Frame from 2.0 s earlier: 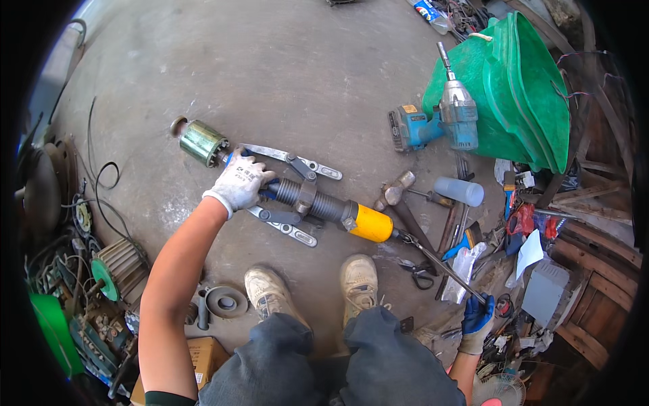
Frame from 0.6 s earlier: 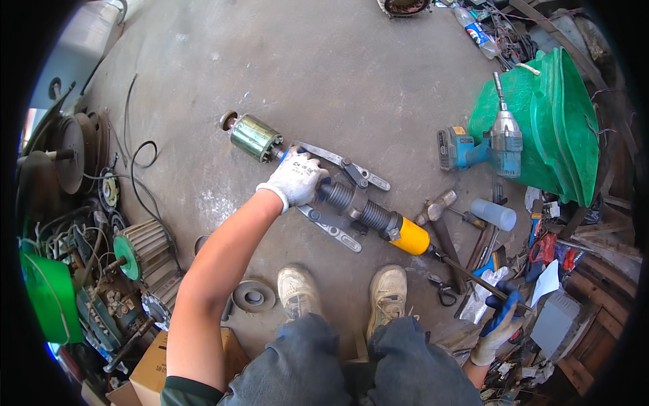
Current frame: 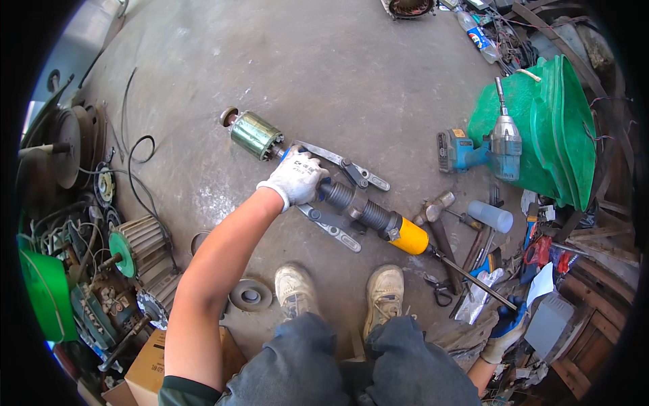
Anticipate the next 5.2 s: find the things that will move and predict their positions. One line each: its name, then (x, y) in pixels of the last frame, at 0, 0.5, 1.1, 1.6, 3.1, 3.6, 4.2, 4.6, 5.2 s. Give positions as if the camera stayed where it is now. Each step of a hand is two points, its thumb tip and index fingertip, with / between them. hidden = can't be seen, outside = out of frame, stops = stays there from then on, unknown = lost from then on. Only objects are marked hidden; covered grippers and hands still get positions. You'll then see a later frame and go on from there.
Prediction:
hydraulic gear puller with yellow cylinder: (357, 206) (354, 205) (358, 206) (343, 204) (349, 203) (345, 203) (335, 199) (348, 198) (339, 205)
steel pump handle rod: (480, 283) (474, 282) (474, 283) (449, 274) (468, 283) (465, 283) (438, 268) (464, 270) (437, 273)
left hand: (310, 194)/(321, 179) (308, 192)/(319, 178) (313, 195)/(323, 180) (305, 194)/(312, 179) (307, 191)/(315, 177) (304, 190)/(310, 175) (296, 190)/(304, 178) (306, 188)/(313, 175) (302, 193)/(308, 180)
right hand: (522, 305)/(515, 298) (519, 304)/(511, 299) (513, 301)/(503, 292) (485, 295)/(485, 279) (521, 301)/(513, 293) (516, 306)/(509, 298) (484, 295)/(472, 279) (509, 294)/(497, 282) (488, 300)/(477, 291)

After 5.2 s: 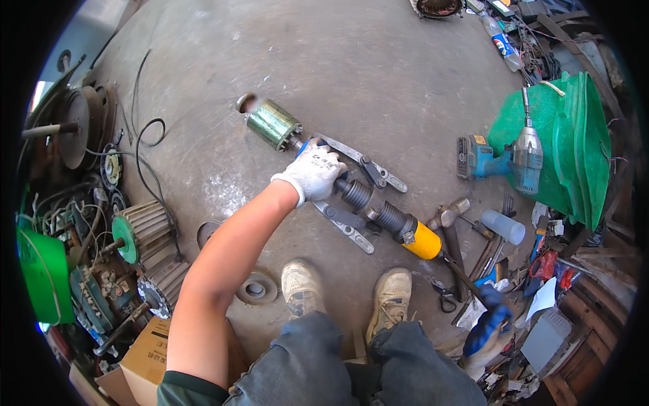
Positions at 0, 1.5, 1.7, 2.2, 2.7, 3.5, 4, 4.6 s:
hydraulic gear puller with yellow cylinder: (374, 207) (359, 202) (363, 205) (363, 206) (381, 206) (392, 203) stops
green motor rotor with shaft: (274, 125) (253, 118) (254, 122) (252, 123) (270, 123) (283, 121) (278, 122) (279, 129)
steel pump handle rod: (471, 286) (473, 299) (472, 298) (476, 301) (498, 300) (503, 297) stops
left hand: (330, 189)/(338, 176) (251, 147)/(273, 106) (255, 162)/(282, 113) (268, 181)/(287, 127) (300, 171)/(303, 130) (302, 153)/(316, 130) (297, 155)/(311, 131) (302, 146)/(319, 124)
right hand: (514, 315)/(502, 305) (514, 324)/(504, 314) (514, 325)/(505, 314) (516, 327)/(507, 314) (501, 296)/(495, 283) (422, 233)/(434, 242) (419, 239)/(431, 240) (420, 234)/(434, 239)

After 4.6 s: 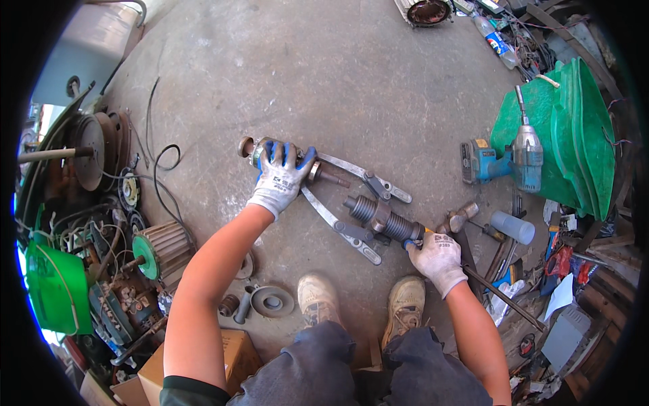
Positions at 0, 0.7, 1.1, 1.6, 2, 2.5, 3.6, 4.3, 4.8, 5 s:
hydraulic gear puller with yellow cylinder: (380, 216) (369, 219) (384, 237) outside hidden outside (328, 252) (301, 249) (319, 246) (284, 255)
green motor rotor with shaft: (278, 159) (265, 159) (269, 167) (194, 266) (173, 287) (154, 300) (218, 183) (214, 189) stops
steel pump handle rod: (504, 299) (504, 299) (513, 308) (515, 347) (512, 381) outside (470, 337) (440, 332) (448, 328) (417, 329)
left hand: (299, 172)/(312, 152) (294, 183)/(310, 170) (298, 200)/(318, 186) (275, 324)/(307, 301) (254, 341)/(283, 323) (231, 355)/(256, 340) (249, 214)/(264, 200) (241, 214)/(250, 205) stops
right hand: (410, 244)/(425, 247) (442, 271)/(432, 278) (542, 335)/(545, 317) unknown

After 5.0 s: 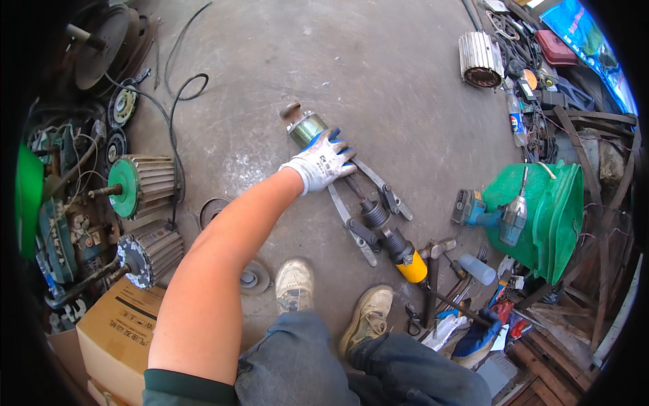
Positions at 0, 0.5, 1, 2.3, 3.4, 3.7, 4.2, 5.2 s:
hydraulic gear puller with yellow cylinder: (384, 227) (375, 227) (370, 227) (387, 230) (394, 229) (392, 227) (397, 228) (422, 234)
green motor rotor with shaft: (311, 134) (300, 135) (295, 134) (313, 138) (331, 137) (334, 137) (346, 135) (357, 141)
steel pump handle rod: (461, 309) (453, 314) (447, 316) (456, 322) (467, 320) (465, 316) (463, 321) (482, 308)
left hand: (338, 171)/(350, 167) (326, 171)/(338, 167) (322, 171)/(333, 168) (337, 177)/(352, 172) (356, 176)/(369, 172) (359, 175)/(371, 170) (368, 176)/(383, 171) (372, 182)/(393, 175)
right hand: (496, 324)/(489, 311) (480, 329)/(474, 318) (482, 330)/(476, 318) (497, 333)/(491, 325) (486, 337)/(489, 331) (491, 331)/(489, 327) (493, 346)/(488, 343) (508, 320)/(499, 314)

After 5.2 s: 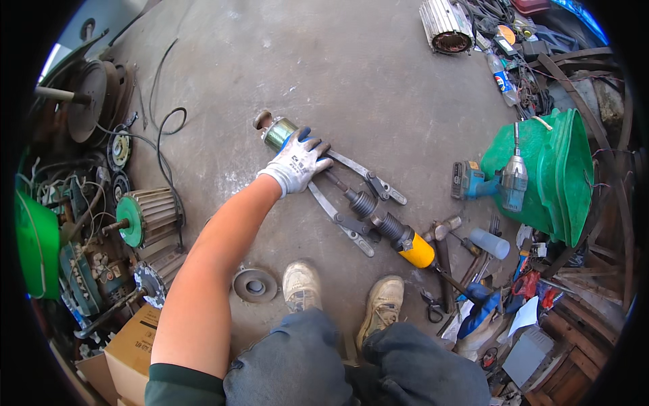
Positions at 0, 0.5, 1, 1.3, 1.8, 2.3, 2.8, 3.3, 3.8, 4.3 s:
hydraulic gear puller with yellow cylinder: (376, 215) (378, 210) (394, 206) (418, 201) (434, 209) (392, 204) (408, 190) (440, 208) (427, 202) (411, 201)
green motor rotor with shaft: (285, 139) (301, 132) (338, 126) (345, 128) (358, 135) (321, 120) (326, 113) (383, 127) (348, 122) (351, 117)
steel pump handle rod: (461, 289) (468, 295) (482, 289) (496, 272) (507, 281) (486, 287) (495, 258) (521, 284) (504, 276) (507, 285)
left hand: (310, 174)/(329, 162) (313, 179)/(347, 140) (344, 170)/(369, 140) (351, 166)/(375, 138) (365, 176)/(389, 145) (334, 162)/(358, 132) (336, 157)/(360, 124) (392, 169)/(410, 140) (361, 163)/(381, 134) (363, 160)/(386, 129)
right hand: (495, 302)/(485, 294) (502, 319)/(493, 315) (514, 316)/(508, 311) (523, 287)/(518, 281) (528, 301)/(519, 295) (519, 310)/(513, 307) (527, 269)/(520, 269) (549, 298)/(538, 297) (534, 292)/(521, 290) (539, 301)/(528, 298)

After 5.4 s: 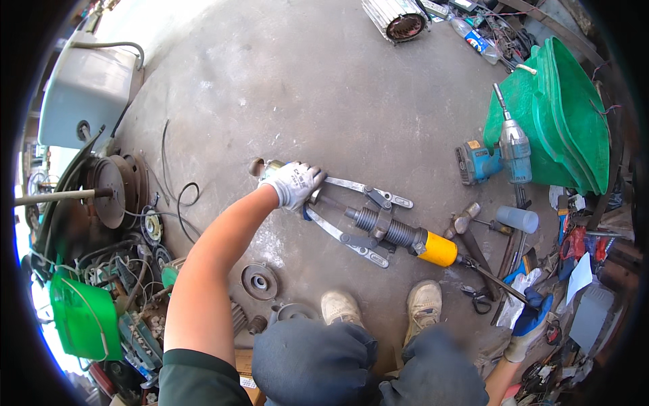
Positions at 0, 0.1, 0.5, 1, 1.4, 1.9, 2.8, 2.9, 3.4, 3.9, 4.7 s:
hydraulic gear puller with yellow cylinder: (382, 225) (383, 221) (443, 241) (401, 227) (448, 231) (403, 223) (400, 224) (392, 226) (408, 222) (454, 259) (350, 252)
green motor rotor with shaft: (282, 179) (281, 179) (314, 189) (301, 182) (319, 178) (302, 175) (312, 178) (297, 179) (301, 172) (345, 218) (259, 210)
steel pump handle rod: (500, 283) (501, 276) (533, 286) (520, 280) (529, 285) (524, 287) (522, 294) (520, 290) (508, 288) (542, 297) (455, 302)
left hand: (304, 214)/(320, 176) (308, 213)/(323, 174) (339, 226)/(356, 185) (324, 217)/(341, 176) (338, 217)/(357, 174) (324, 211)/(344, 169) (334, 218)/(354, 175) (319, 217)/(338, 175) (321, 210)/(340, 170) (365, 255)/(378, 206) (287, 243)/(296, 205)
right hand: (547, 302)/(534, 300) (547, 296)/(531, 296) (534, 302)/(542, 286) (560, 298)/(548, 302) (529, 290)/(535, 278) (567, 306)/(552, 310) (553, 310)/(547, 309) (558, 303)/(548, 306) (509, 293)/(515, 288) (577, 304)/(566, 320) (489, 313)/(501, 301)

